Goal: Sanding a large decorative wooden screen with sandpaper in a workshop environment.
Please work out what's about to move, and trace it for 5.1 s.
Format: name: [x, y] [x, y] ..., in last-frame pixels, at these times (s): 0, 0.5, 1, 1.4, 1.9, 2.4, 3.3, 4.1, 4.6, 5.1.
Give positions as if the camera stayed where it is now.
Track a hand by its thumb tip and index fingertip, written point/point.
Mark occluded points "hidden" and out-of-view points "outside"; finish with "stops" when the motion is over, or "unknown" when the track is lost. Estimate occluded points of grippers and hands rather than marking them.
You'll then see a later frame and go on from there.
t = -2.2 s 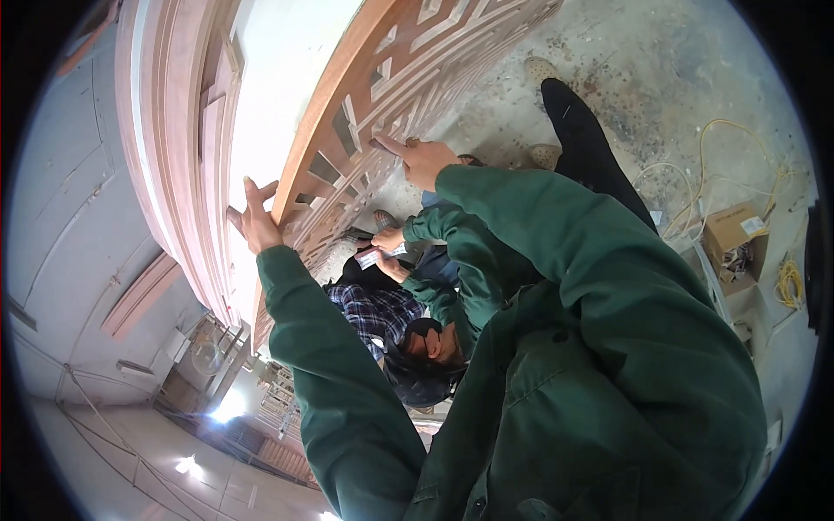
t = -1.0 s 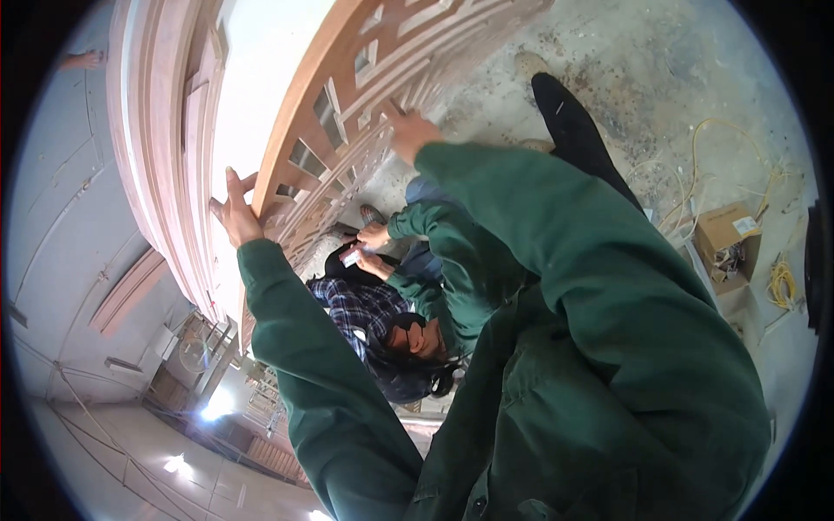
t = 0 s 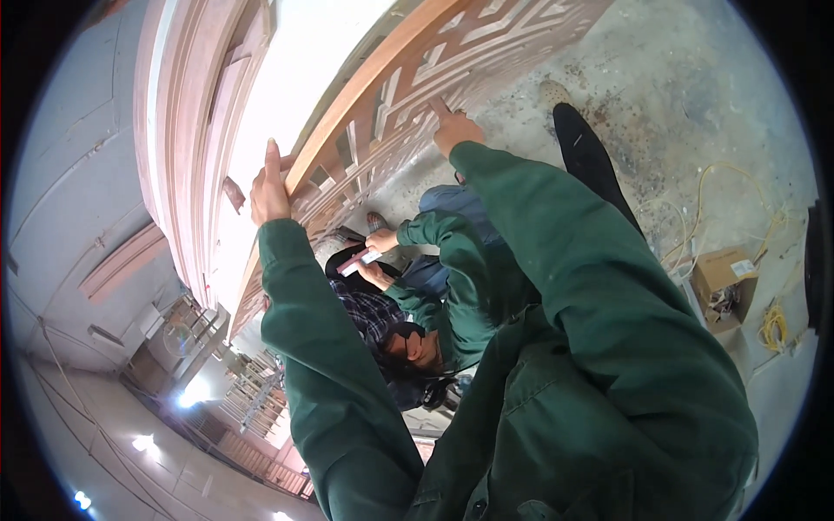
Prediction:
flat sanding stick wrapped in sandpaper: [440, 109] [438, 127] [469, 93] [459, 79] [465, 74] [454, 86] [454, 97] [444, 105] [438, 117] [444, 107]
left hand: [267, 148]/[285, 164] [294, 146]/[300, 162] [274, 125]/[301, 146] [271, 125]/[297, 145] [273, 118]/[297, 137] [270, 122]/[294, 142] [270, 134]/[288, 150] [272, 139]/[288, 157] stops
right hand: [441, 133]/[431, 101] [443, 147]/[437, 111] [471, 105]/[456, 70] [465, 100]/[445, 64] [459, 94]/[450, 58] [454, 99]/[438, 62] [450, 131]/[445, 84] [444, 129]/[438, 91] [441, 141]/[434, 99] [446, 137]/[438, 95]

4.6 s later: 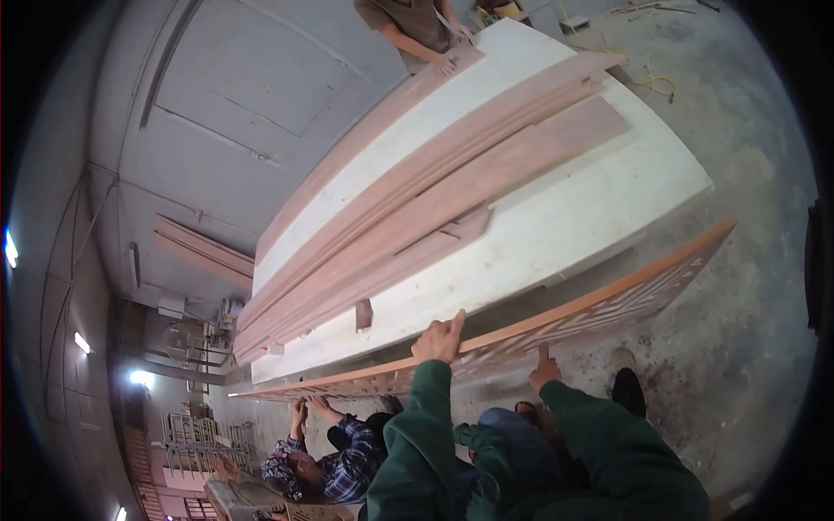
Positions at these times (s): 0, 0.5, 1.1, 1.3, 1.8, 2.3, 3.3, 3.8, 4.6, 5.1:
flat sanding stick wrapped in sandpaper: [543, 354] [550, 349] [558, 351] [563, 354] [555, 348] [546, 352] [571, 345] [568, 340] [560, 347] [558, 345]
left hand: [462, 316]/[453, 328] [460, 314]/[453, 329] [462, 307]/[454, 324] [462, 312]/[454, 330] [462, 312]/[454, 328] [462, 311]/[454, 326] [473, 305]/[468, 327] [478, 303]/[473, 324] [469, 302]/[465, 326] [467, 303]/[465, 327]
right hand: [536, 372]/[546, 340] [541, 371]/[550, 338] [551, 360]/[562, 333] [555, 363]/[565, 337] [544, 362]/[551, 336] [540, 362]/[550, 334] [570, 362]/[573, 334] [565, 347]/[567, 320] [556, 351]/[558, 325] [554, 353]/[558, 325]

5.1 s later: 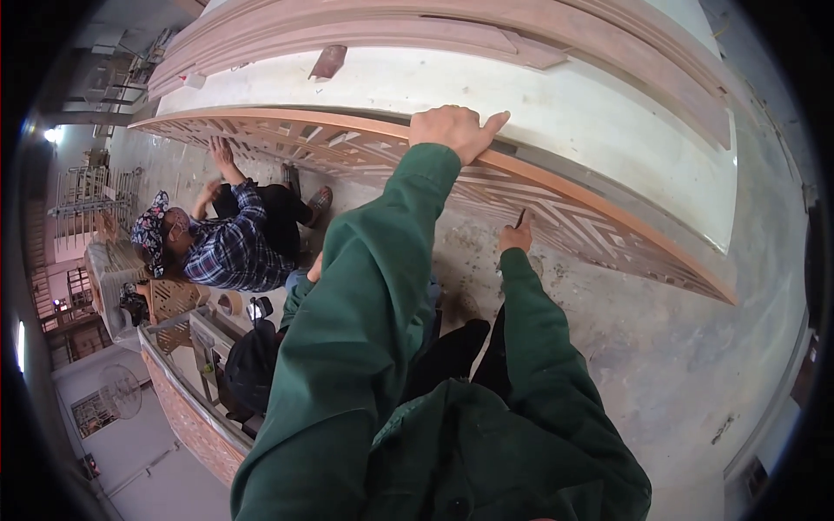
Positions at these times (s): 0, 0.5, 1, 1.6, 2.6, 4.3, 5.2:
flat sanding stick wrapped in sandpaper: [519, 223] [513, 228] [527, 233] [526, 297] [564, 190] [520, 187] [525, 181]
left hand: [509, 120]/[474, 141] [513, 122]/[476, 138] [524, 125]/[484, 138] [518, 112]/[484, 113] [484, 167]/[474, 157] [520, 203]/[522, 181] [521, 197]/[531, 182]
right hand: [510, 227]/[531, 205] [510, 226]/[530, 204] [524, 229]/[544, 214] [518, 289]/[520, 273] [557, 185]/[554, 173] [533, 123]/[557, 134] [532, 129]/[558, 142]

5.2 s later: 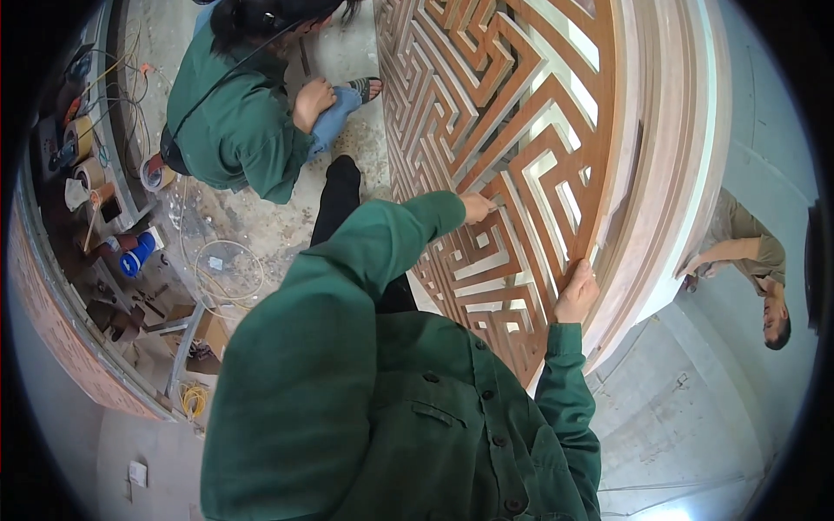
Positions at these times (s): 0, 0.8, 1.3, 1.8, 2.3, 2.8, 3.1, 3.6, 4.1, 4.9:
flat sanding stick wrapped in sandpaper: [494, 208] [489, 207] [486, 208] [478, 206] [482, 206] [486, 209] [489, 210] [482, 210] [476, 194] [487, 195]
left hand: [478, 213]/[493, 213] [476, 215]/[495, 208] [477, 217]/[492, 210] [476, 217]/[480, 219] [481, 216]/[478, 223] [478, 218]/[486, 215] [483, 219]/[485, 222] [476, 221]/[474, 222] [465, 205]/[479, 198] [476, 205]/[479, 206]

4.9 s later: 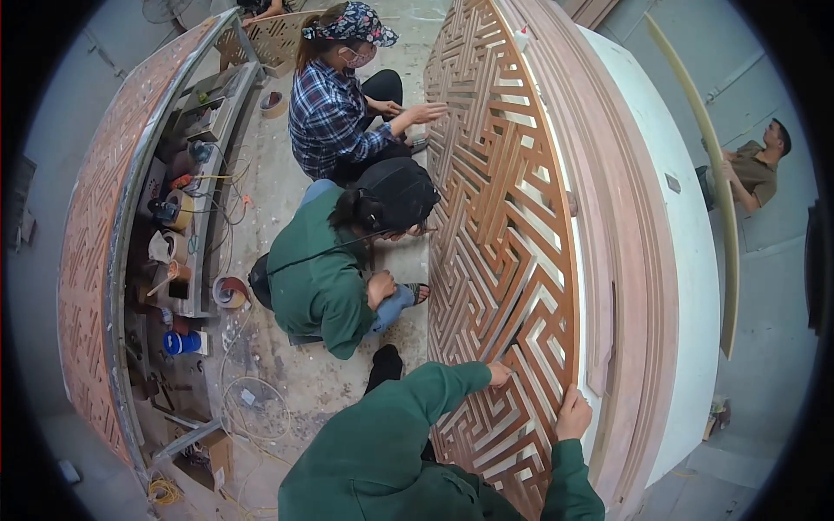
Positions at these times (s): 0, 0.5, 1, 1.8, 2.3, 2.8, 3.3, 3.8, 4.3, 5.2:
flat sanding stick wrapped in sandpaper: [509, 374] [511, 368] [512, 371] [501, 373] [504, 375] [503, 377] [497, 381] [498, 380] [497, 385] [506, 380]
left hand: [501, 382]/[503, 384] [505, 377]/[505, 383] [503, 383]/[502, 384] [496, 382]/[502, 374] [499, 384]/[504, 377] [493, 385]/[509, 375] [484, 391]/[504, 379] [488, 390]/[504, 379] [481, 391]/[501, 384] [491, 389]/[501, 386]

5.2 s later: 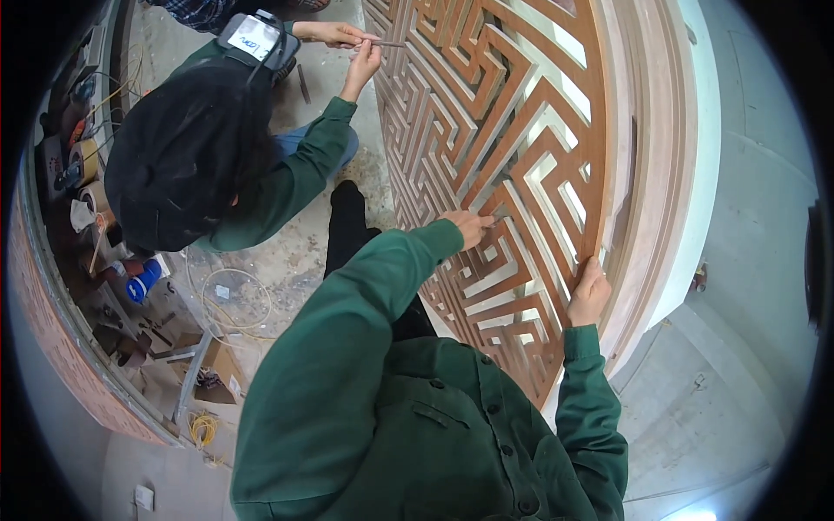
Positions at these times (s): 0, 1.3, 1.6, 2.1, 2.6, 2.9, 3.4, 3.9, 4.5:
flat sanding stick wrapped in sandpaper: [494, 219] [481, 220] [492, 218] [486, 216] [492, 218] [497, 214] [475, 215] [477, 210] [486, 206]
left hand: [477, 232]/[488, 225] [472, 230]/[486, 226] [482, 227]/[490, 224] [477, 223]/[493, 216] [482, 226]/[490, 220] [505, 220]/[502, 224] [471, 221]/[474, 209] [465, 221]/[484, 209] [475, 214]/[490, 207]
right hand: [595, 260]/[584, 272] [591, 256]/[582, 262] [592, 256]/[584, 266] [595, 253]/[586, 261] [596, 256]/[586, 268] [596, 260]/[586, 271] [576, 248]/[570, 257] [578, 240]/[570, 249] [584, 239]/[574, 244]

